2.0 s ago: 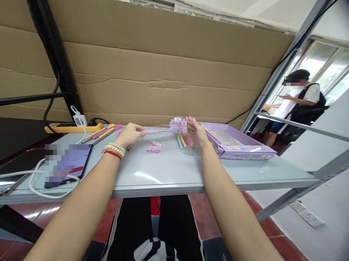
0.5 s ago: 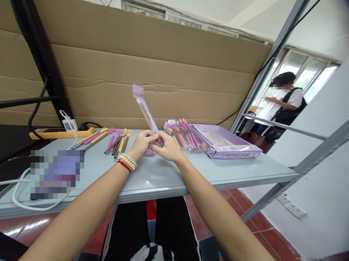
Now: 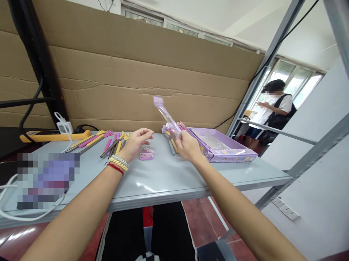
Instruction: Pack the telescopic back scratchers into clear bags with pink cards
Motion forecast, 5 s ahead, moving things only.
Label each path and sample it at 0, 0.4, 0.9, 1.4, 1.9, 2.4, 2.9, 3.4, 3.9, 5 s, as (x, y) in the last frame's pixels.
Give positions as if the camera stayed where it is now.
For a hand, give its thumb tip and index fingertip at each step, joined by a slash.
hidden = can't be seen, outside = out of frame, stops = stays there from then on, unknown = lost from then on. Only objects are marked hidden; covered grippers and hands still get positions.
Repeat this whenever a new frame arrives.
purple back scratcher in clear bag with pink card: (168, 120) (179, 137) hidden hidden hidden hidden hidden hidden hidden hidden
telescopic back scratcher with yellow claw: hidden hidden hidden hidden hidden (122, 126) (153, 139) (177, 128) (180, 129) (155, 135)
left hand: (154, 132)/(152, 135) (146, 138)/(143, 139) (131, 138)/(132, 138) (119, 142)/(113, 141) (111, 141)/(99, 139) (121, 133)/(122, 132) (148, 140)/(146, 143) (115, 125)/(115, 134) (121, 127)/(122, 135) (147, 139)/(149, 139)
right hand: (176, 138)/(177, 139) (179, 145)/(182, 140) (165, 137)/(172, 135) (158, 144)/(158, 145) (157, 144)/(157, 146) (156, 142)/(157, 143) (160, 133)/(162, 136) (238, 120)/(238, 121) (248, 126)/(247, 127) (168, 117)/(167, 124)

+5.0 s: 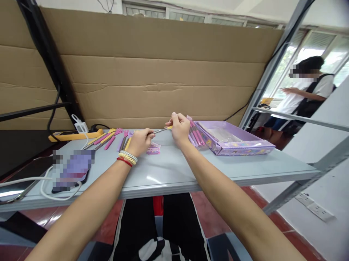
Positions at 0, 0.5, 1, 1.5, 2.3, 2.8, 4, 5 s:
telescopic back scratcher with yellow claw: (160, 130) (167, 130) (170, 131) (168, 134) (171, 130) (170, 134) (182, 134) (178, 135)
yellow handle grip: (128, 144) (128, 144) (128, 144) (134, 140) (144, 135) (152, 138) (171, 139) (170, 140)
left hand: (153, 134)/(155, 134) (154, 134)/(155, 134) (125, 139)/(122, 139) unknown
right hand: (172, 111)/(171, 119) (164, 125)/(164, 132) (174, 126)/(171, 129) (171, 128)/(168, 132) (180, 128)/(178, 127) (174, 129)/(172, 130) (206, 120)/(196, 129) (198, 123)/(192, 127)

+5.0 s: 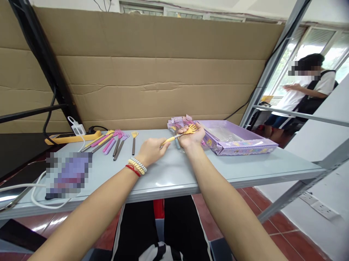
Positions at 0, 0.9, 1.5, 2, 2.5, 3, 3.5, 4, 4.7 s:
telescopic back scratcher with yellow claw: (178, 136) (167, 137) (186, 128) (189, 138) (182, 139) (165, 144) (191, 130) (199, 134) (166, 139)
yellow handle grip: (169, 141) (132, 132) (106, 126) (126, 133) hidden hidden hidden (132, 135) (148, 136)
left hand: (169, 143)/(165, 149) (163, 141)/(164, 140) (127, 127)/(131, 127) (126, 133)/(127, 134) (149, 140)/(151, 139) (158, 145)/(158, 145) (133, 130)/(135, 132) (138, 132)/(138, 133) (158, 143)/(161, 142)
right hand: (198, 123)/(192, 128) (178, 120)/(174, 128) (261, 124)/(264, 128) (269, 129)/(264, 132) (220, 123)/(217, 127) (168, 138)/(175, 140) (252, 129)/(263, 130) (280, 133)/(282, 134) (172, 136)/(181, 132)

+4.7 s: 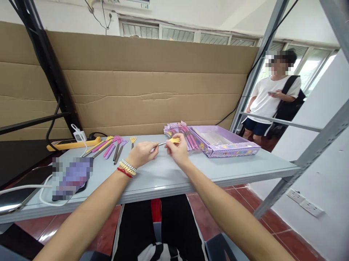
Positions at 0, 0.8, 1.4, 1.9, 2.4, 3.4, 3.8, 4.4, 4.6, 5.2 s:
telescopic back scratcher with yellow claw: (162, 144) (166, 139) (171, 140) (168, 142) (165, 144) (158, 143) (158, 143) (141, 137) (143, 137) (145, 139)
yellow handle grip: (146, 141) (162, 142) (176, 154) (174, 156) (172, 159) (151, 157) (151, 146) hidden hidden hidden
left hand: (155, 147)/(158, 146) (157, 147)/(161, 144) (147, 153)/(148, 152) (135, 153)/(136, 151) (130, 150)/(128, 149) (156, 151)/(160, 147) (151, 148)/(156, 144) (138, 141)/(140, 138) (140, 141)/(142, 139) (143, 143)/(144, 142)
right hand: (167, 141)/(175, 137) (163, 135)/(171, 133) (164, 134)/(166, 133) (162, 139)/(164, 136) (161, 142)/(160, 138) (154, 141)/(158, 141) (162, 136)/(166, 140) (203, 129)/(202, 129) (214, 140)/(218, 139) (211, 144)/(216, 144)

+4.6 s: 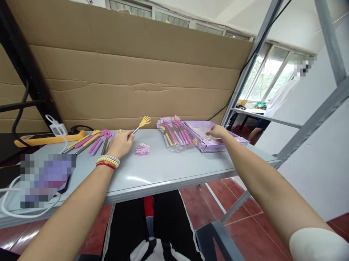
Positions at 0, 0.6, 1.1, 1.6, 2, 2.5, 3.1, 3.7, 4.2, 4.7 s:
telescopic back scratcher with yellow claw: (135, 131) (137, 133) (134, 131) (134, 125) (133, 124) (143, 129) (151, 124) (152, 127) (151, 127) (147, 131)
yellow handle grip: hidden hidden hidden (131, 145) (133, 143) (138, 147) (153, 132) (156, 142) (156, 141) (153, 135)
clear plastic bag: hidden hidden (206, 127) (188, 94) (147, 111) (159, 129) (81, 131) (117, 128) (135, 133) (115, 128)
left hand: (132, 136)/(134, 133) (134, 138)/(136, 136) (133, 134)/(135, 132) (137, 127)/(137, 135) (136, 124)/(138, 133) (143, 131)/(147, 134) (111, 132)/(105, 129) (134, 131)/(125, 130) (135, 129)/(135, 131) (122, 126)/(120, 129)
right hand: (206, 135)/(210, 134) (204, 139)/(208, 139) (212, 134)/(211, 133) (179, 122)/(174, 119) (140, 141)/(134, 138) (138, 138)/(139, 142) (143, 131)/(145, 136) (143, 144)/(152, 138) (145, 144)/(152, 137) (150, 133)/(155, 142)

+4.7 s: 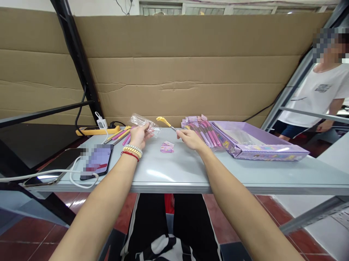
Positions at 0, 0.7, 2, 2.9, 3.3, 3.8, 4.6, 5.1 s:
telescopic back scratcher with yellow claw: (173, 129) (170, 132) (157, 126) (158, 129) (159, 130) (160, 128) (153, 126) (161, 126)
yellow handle grip: (179, 133) (178, 136) (168, 134) (162, 136) (165, 136) (164, 136) (159, 133) (164, 136)
clear plastic bag: (145, 124) (153, 122) (138, 112) (156, 124) (156, 127) (159, 125) (152, 124) (160, 121)
left hand: (150, 123)/(148, 125) (162, 122)/(162, 127) (165, 125)/(162, 129) (171, 134)/(168, 141) (169, 134)/(169, 139) (169, 135)/(166, 135) (164, 132)/(162, 133) (170, 133)/(167, 134)
right hand: (176, 131)/(181, 140) (171, 137)/(178, 143) (171, 143)/(170, 130) (166, 146)/(166, 137) (169, 145)/(168, 138) (167, 145)/(169, 138) (164, 157)/(164, 139) (167, 140)/(170, 143)

